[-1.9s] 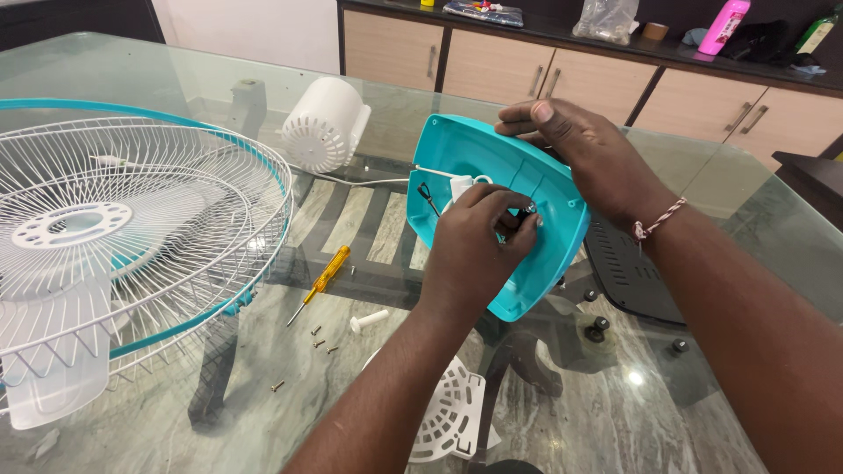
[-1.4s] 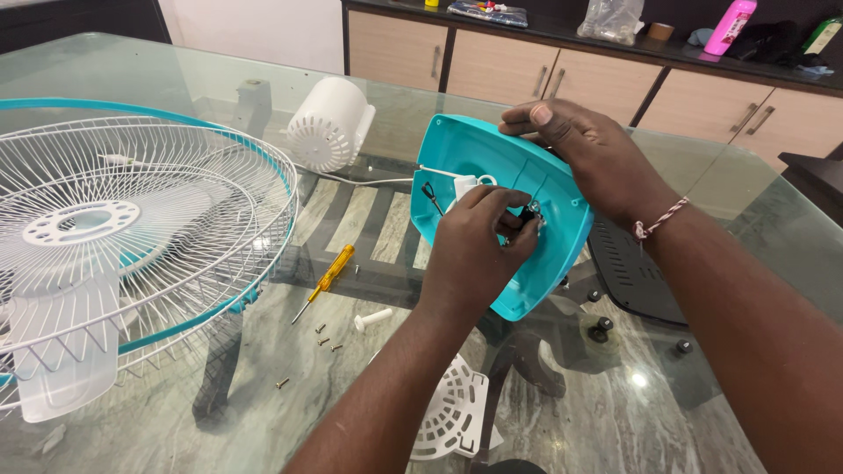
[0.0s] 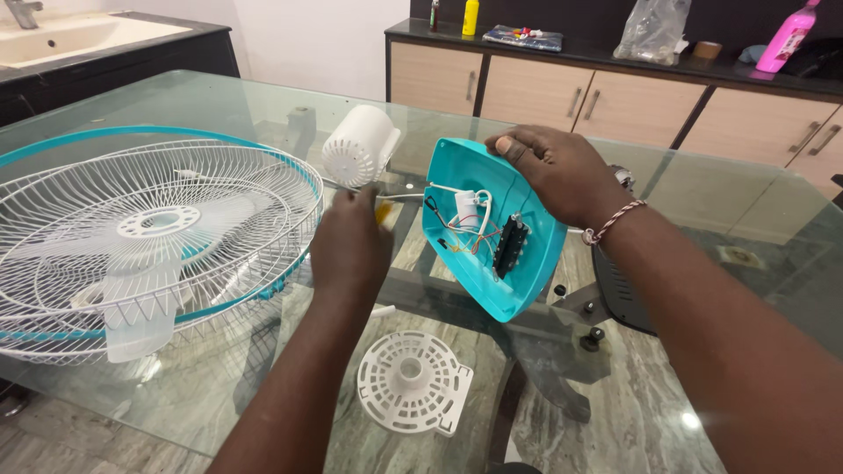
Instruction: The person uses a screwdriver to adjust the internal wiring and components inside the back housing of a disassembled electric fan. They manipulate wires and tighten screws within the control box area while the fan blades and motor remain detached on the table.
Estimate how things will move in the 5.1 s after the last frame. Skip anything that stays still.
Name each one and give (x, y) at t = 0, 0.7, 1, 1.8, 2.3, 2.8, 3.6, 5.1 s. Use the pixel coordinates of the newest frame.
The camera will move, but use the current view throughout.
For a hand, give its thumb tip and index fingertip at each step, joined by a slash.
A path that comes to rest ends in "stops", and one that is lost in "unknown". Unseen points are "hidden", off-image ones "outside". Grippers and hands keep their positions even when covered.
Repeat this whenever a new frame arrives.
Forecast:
yellow-handled screwdriver: (385, 211) (450, 224) (446, 221) (446, 224) (448, 231) (450, 230) (463, 222) (477, 226)
left hand: (375, 221)/(373, 204) (438, 224)/(429, 211) (430, 221)/(423, 210) (428, 228)/(422, 218) (435, 230)/(432, 231) (442, 236)/(436, 225) (475, 222)/(455, 210) (483, 230)/(468, 227)

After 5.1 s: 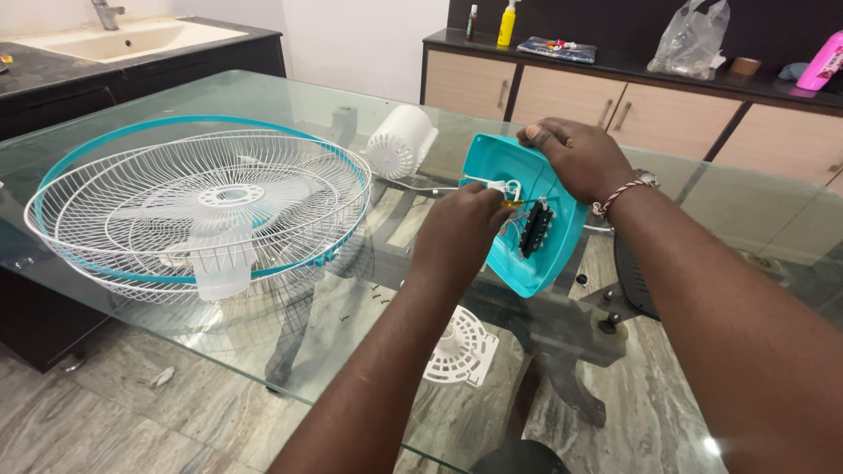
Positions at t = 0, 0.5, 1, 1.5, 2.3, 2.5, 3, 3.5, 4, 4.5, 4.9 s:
yellow-handled screwdriver: (511, 204) (503, 206) (503, 205) (508, 208) (508, 208) (511, 206) hidden hidden hidden (491, 210) hidden
left hand: (514, 211)/(500, 209) (515, 201)/(489, 211) (515, 212)/(499, 205) (514, 208)/(484, 231) (515, 201)/(487, 220) (515, 211)/(494, 216) (518, 204)/(496, 224) (500, 217)/(498, 221) (504, 211)/(507, 207) (516, 201)/(507, 214) (508, 204)/(502, 206)

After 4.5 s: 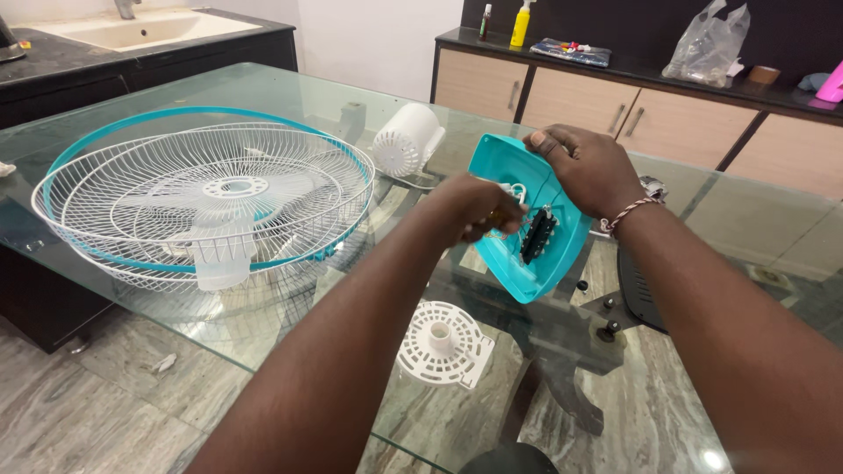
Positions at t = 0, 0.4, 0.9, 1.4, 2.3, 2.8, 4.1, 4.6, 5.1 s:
left hand: (526, 206)/(516, 219) (518, 209)/(512, 210) (521, 220)/(507, 229) (524, 218)/(525, 204) (525, 212)/(521, 214) (532, 219)/(526, 223) (505, 227)/(510, 225) (501, 232)/(506, 231) (497, 227)/(505, 226)

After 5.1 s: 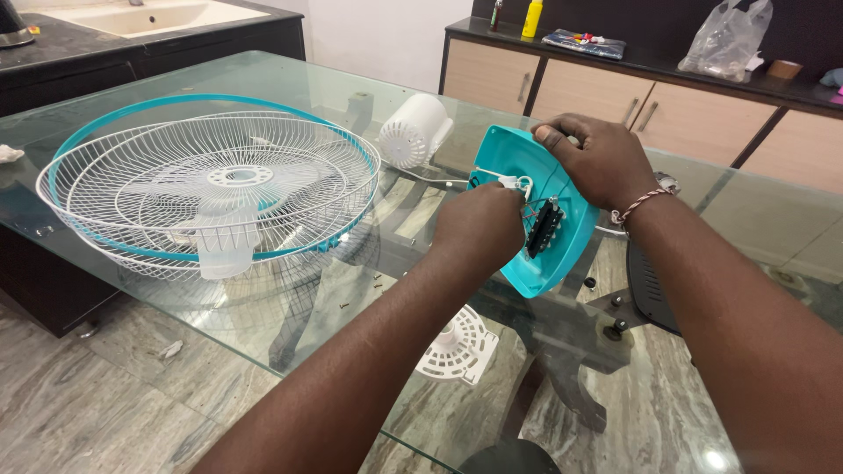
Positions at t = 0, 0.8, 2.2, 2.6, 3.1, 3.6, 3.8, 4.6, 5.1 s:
left hand: (504, 219)/(512, 219) (510, 224)/(512, 220) (517, 226)/(518, 226) (525, 214)/(518, 235) (512, 213)/(513, 206) (531, 219)/(517, 222) (521, 221)/(512, 222) (526, 208)/(515, 229) (524, 224)/(515, 224)
right hand: (537, 134)/(546, 130) (539, 137)/(540, 132) (555, 119)/(529, 133) (549, 124)/(525, 141) (540, 130)/(525, 140) stops

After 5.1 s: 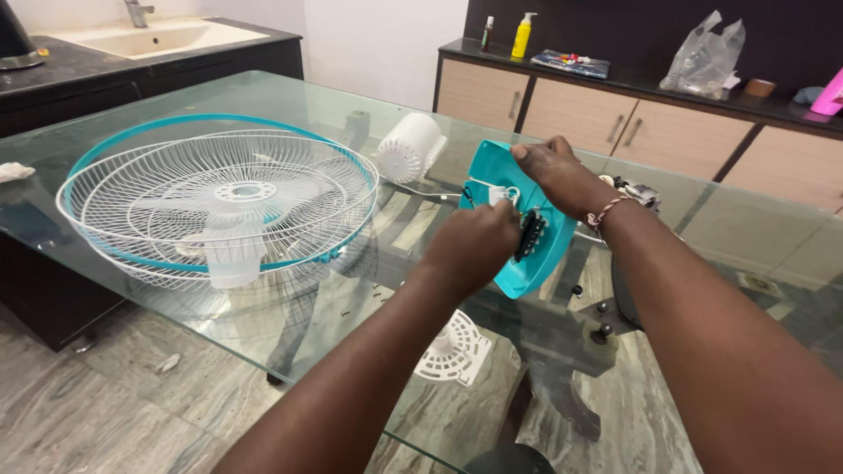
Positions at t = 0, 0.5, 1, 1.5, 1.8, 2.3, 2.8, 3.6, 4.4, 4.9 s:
left hand: (506, 231)/(498, 232) (505, 217)/(509, 235) (497, 217)/(488, 224) (507, 219)/(501, 240) (509, 217)/(512, 239) (500, 226)/(496, 227) (505, 211)/(509, 231) (498, 221)/(494, 217) (505, 220)/(498, 230) (500, 224)/(497, 220)

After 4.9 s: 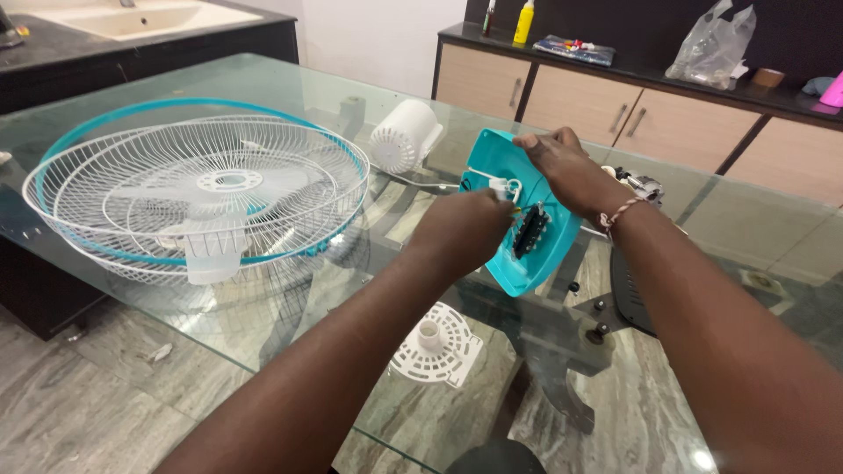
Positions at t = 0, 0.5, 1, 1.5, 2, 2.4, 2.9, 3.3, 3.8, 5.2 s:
yellow-handled screwdriver: (515, 209) (509, 210) (509, 208) (510, 207) (469, 217) (434, 225) (384, 237) (432, 244) (471, 280) (477, 265)
left hand: (502, 221)/(499, 217) (513, 213)/(498, 225) (503, 218)/(502, 209) (511, 208)/(504, 224) (502, 222)/(498, 217) (475, 207)/(473, 204) (397, 235)/(389, 222) (422, 258)/(417, 242) (408, 243)/(406, 243) (484, 231)/(479, 228)
right hand: (530, 132)/(518, 144) (530, 130)/(516, 143) (529, 130)/(516, 142) (527, 131)/(514, 139) (532, 130)/(520, 141) (534, 127)/(517, 141) (463, 199)/(463, 183) (438, 230)/(431, 238) (474, 243)/(457, 254) (481, 233)/(472, 232)

